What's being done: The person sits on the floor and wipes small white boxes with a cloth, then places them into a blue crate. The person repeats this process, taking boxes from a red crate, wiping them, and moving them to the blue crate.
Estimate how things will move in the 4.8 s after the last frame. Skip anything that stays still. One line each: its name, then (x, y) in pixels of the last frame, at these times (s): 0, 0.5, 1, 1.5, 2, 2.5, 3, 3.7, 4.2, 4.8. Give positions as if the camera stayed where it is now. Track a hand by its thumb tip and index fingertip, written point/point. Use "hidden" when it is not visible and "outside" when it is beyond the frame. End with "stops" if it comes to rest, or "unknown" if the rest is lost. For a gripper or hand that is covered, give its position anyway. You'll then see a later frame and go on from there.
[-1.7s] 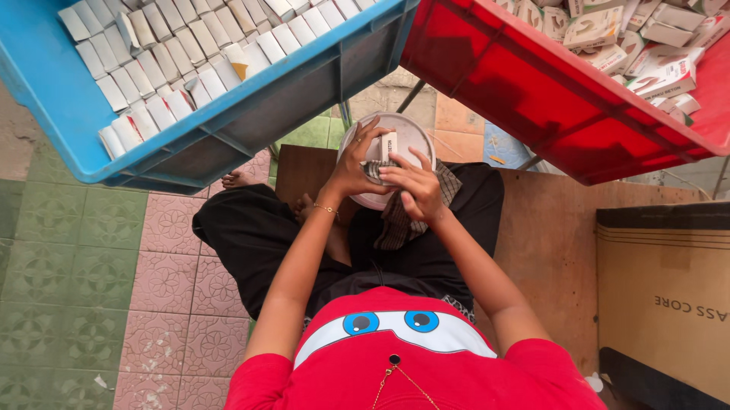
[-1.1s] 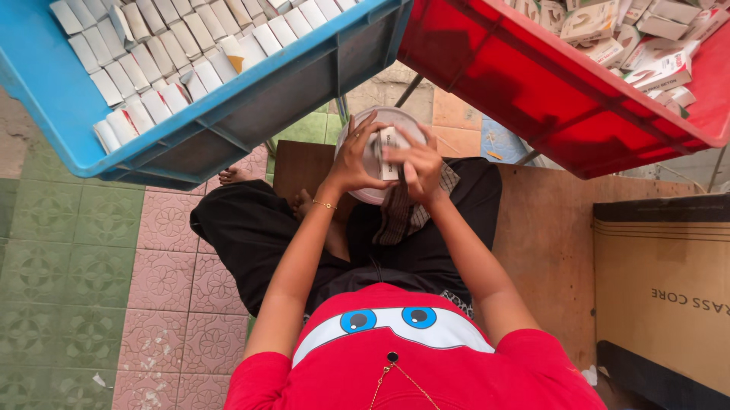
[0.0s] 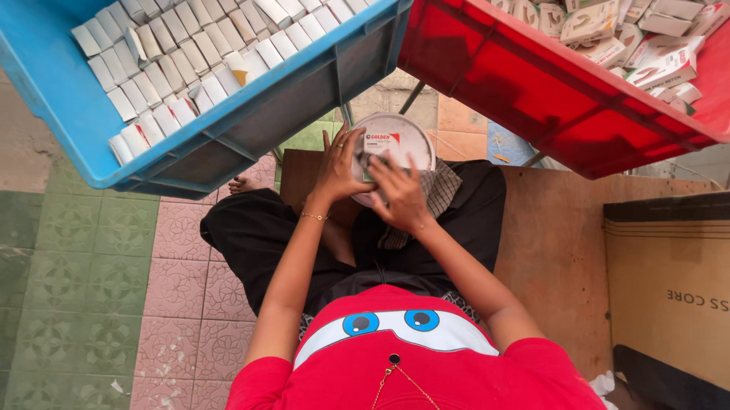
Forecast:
right hand: (368, 194)/(365, 168) (373, 176)/(374, 145) (357, 183)/(360, 152) (377, 168)/(376, 143) (376, 192)/(370, 168) (382, 165)/(379, 143) (367, 195)/(362, 175) (360, 192)/(356, 168) (397, 167)/(392, 150) (377, 165)/(376, 140)

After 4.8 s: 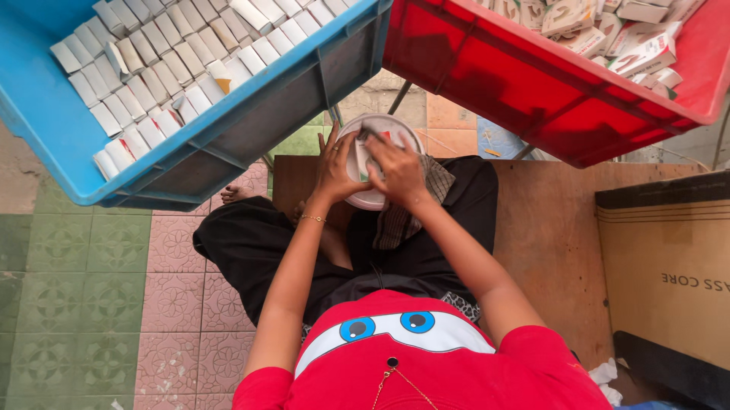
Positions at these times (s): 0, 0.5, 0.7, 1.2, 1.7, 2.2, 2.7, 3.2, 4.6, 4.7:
small white printed box: (368, 156) (379, 157) (385, 155) (383, 153) (378, 149) (378, 159) (375, 149) (378, 157) (363, 157) (362, 157)
checkered wiping cloth: (415, 203) (410, 208) (410, 204) (414, 209) (407, 207) (402, 205) (400, 211) (402, 211) (415, 203) (416, 200)
left hand: (373, 183)/(360, 133) (388, 188)/(374, 122) (393, 185)/(391, 127) (391, 187)/(382, 130) (384, 185)/(374, 131) (388, 189)/(376, 132) (386, 187)/(372, 132) (389, 189)/(374, 132) (361, 199)/(354, 134) (364, 196)/(350, 136)
right hand: (366, 166)/(363, 141) (412, 165)/(413, 155) (420, 153)/(426, 143) (391, 174)/(376, 155) (393, 196)/(368, 177) (391, 173)/(371, 152) (382, 192)/(363, 168) (394, 185)/(371, 167) (370, 190)/(359, 170) (365, 200)/(355, 179)

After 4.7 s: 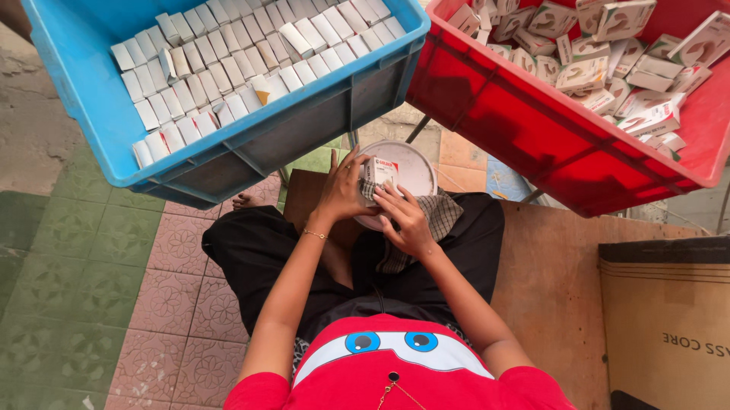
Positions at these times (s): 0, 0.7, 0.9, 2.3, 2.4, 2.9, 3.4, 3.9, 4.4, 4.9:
small white printed box: (381, 179) (390, 182) (386, 187) (368, 148) (355, 124) outside (249, 22) (268, 36) (271, 38) (279, 29)
checkered wiping cloth: (429, 223) (431, 223) (421, 231) (404, 205) stops
left hand: (377, 215)/(372, 158) (389, 211)/(379, 164) (394, 217)/(380, 163) (373, 202)/(342, 142) (361, 190)/(324, 119) (247, 14)/outside outside (275, 36)/(263, 33) (286, 44)/(272, 42) (267, 10)/(269, 27)
right hand: (380, 218)/(373, 197) (373, 208)/(373, 182) (391, 191)/(398, 164) (386, 172)/(395, 142) (379, 155)/(387, 120) (295, 18)/outside (280, 27)/(272, 15) (264, 31)/(273, 38) (262, 49)/(280, 50) (264, 46)/(276, 47)

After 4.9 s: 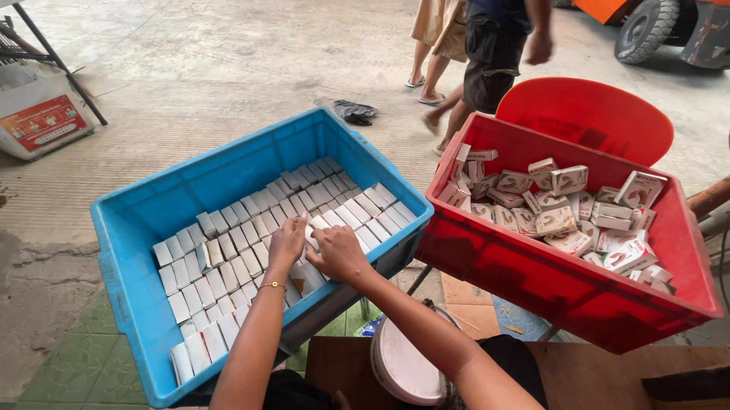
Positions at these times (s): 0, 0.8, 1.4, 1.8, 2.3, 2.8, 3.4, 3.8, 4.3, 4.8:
left hand: (306, 215)/(302, 223) (304, 217)/(302, 227) (303, 217)/(297, 223) (307, 230)/(302, 226) (323, 229)/(310, 223) (322, 225)/(307, 212) (316, 223)/(293, 217) (309, 225)/(292, 219) (303, 208)/(284, 206) (433, 174)/(420, 165)
right hand: (308, 246)/(314, 243) (311, 247)/(317, 249) (311, 247)/(317, 249) (311, 247)/(318, 250) (311, 244)/(318, 249) (309, 241)/(316, 246) (312, 241)/(319, 247) (316, 241)/(320, 245) (320, 236)/(316, 226) (489, 202)/(475, 198)

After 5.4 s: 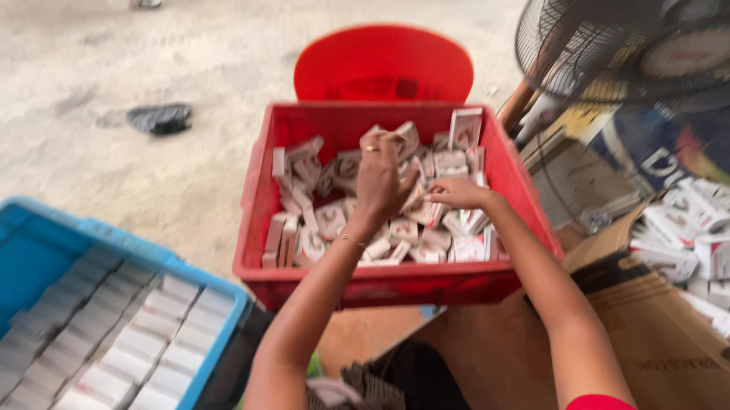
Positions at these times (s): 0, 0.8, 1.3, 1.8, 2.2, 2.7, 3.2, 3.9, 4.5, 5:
small white printed box: (451, 164) (451, 164) (449, 162) (448, 177) (431, 174) (337, 353) outside outside outside outside
checkered wiping cloth: (374, 387) (374, 387) (374, 387) (374, 387) (374, 387) (374, 387) outside outside outside outside
left hand: (417, 165)/(402, 142) (437, 184)/(427, 169) (464, 159)/(445, 170) (468, 149)/(451, 165) (427, 182)/(415, 168) (325, 384)/(289, 348) outside outside outside outside
right hand: (424, 199)/(427, 193) (449, 172)/(462, 167) (455, 164)/(453, 167) (454, 173)/(460, 167) (445, 174)/(454, 158) (374, 360)/(357, 329) (344, 404)/outside outside outside outside

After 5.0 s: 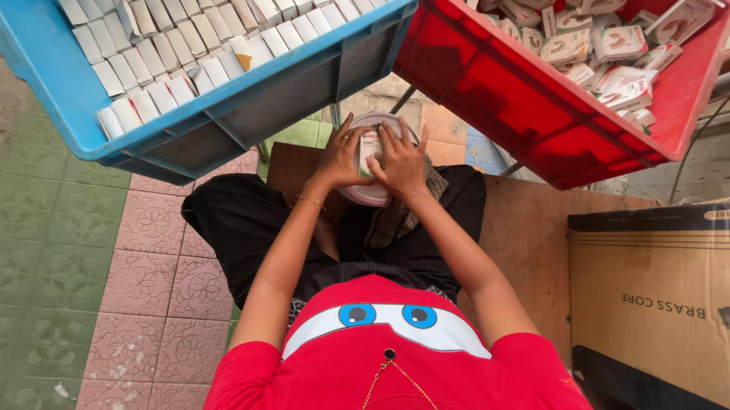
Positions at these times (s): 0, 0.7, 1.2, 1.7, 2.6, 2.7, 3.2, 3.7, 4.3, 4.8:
right hand: (366, 157)/(379, 127) (363, 187)/(365, 159) (389, 178)/(386, 158) (366, 183)/(361, 165) (362, 182)/(368, 154) (359, 190)/(363, 161) (373, 186)/(368, 164) (378, 170)/(380, 147) (370, 175)/(367, 151) (376, 162)/(376, 141)

